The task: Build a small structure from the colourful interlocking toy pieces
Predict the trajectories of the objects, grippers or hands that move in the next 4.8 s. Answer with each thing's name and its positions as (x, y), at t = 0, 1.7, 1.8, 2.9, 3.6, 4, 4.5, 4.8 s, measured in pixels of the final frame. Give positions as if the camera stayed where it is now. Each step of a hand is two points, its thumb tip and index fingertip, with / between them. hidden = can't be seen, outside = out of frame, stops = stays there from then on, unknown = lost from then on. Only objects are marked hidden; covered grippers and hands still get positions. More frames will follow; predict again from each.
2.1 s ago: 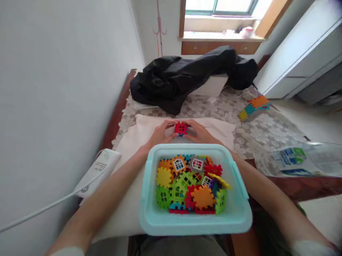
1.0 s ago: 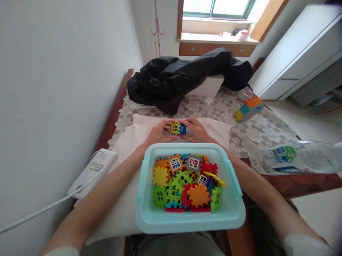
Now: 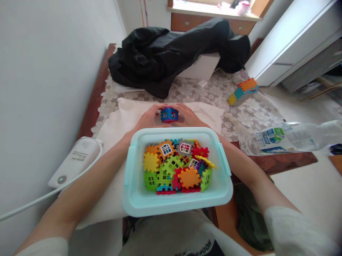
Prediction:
right hand: (165, 125)/(163, 109) (169, 121)/(170, 110) (169, 121)/(170, 110) (168, 126)/(170, 113) (170, 123)/(169, 108) (171, 124)/(169, 108) (170, 122)/(169, 105) (170, 121)/(169, 104)

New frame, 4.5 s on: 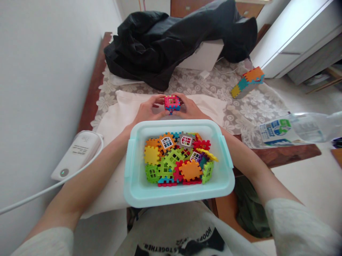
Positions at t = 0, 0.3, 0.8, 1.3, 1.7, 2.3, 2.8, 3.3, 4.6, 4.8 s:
small red, blue and green interlocking toy structure: (172, 103) (172, 103) (173, 105) (172, 105) (172, 105) (170, 107) (170, 108) (169, 108) stops
left hand: (171, 113)/(167, 98) (169, 115)/(167, 98) (169, 116)/(168, 99) (167, 116)/(167, 100) (168, 116)/(166, 101) (169, 115)/(167, 103) (167, 117)/(168, 102) (165, 117)/(169, 102) (164, 115)/(165, 104) (162, 115)/(164, 105)
right hand: (171, 115)/(170, 97) (171, 114)/(170, 96) (171, 115)/(171, 99) (170, 116)/(170, 100) (171, 114)/(171, 99) (172, 116)/(169, 102) (171, 117)/(168, 103) (169, 117)/(167, 103) (174, 116)/(165, 102) (173, 115)/(164, 103)

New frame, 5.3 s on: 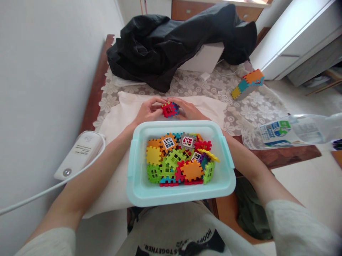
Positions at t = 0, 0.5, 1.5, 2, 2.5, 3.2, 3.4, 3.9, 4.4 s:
left hand: (165, 112)/(165, 106) (164, 114)/(164, 108) (169, 110)/(163, 102) (168, 112)/(163, 102) (170, 110)/(163, 102) (171, 109)/(161, 104) (171, 108)/(161, 104) (170, 104)/(161, 103) unknown

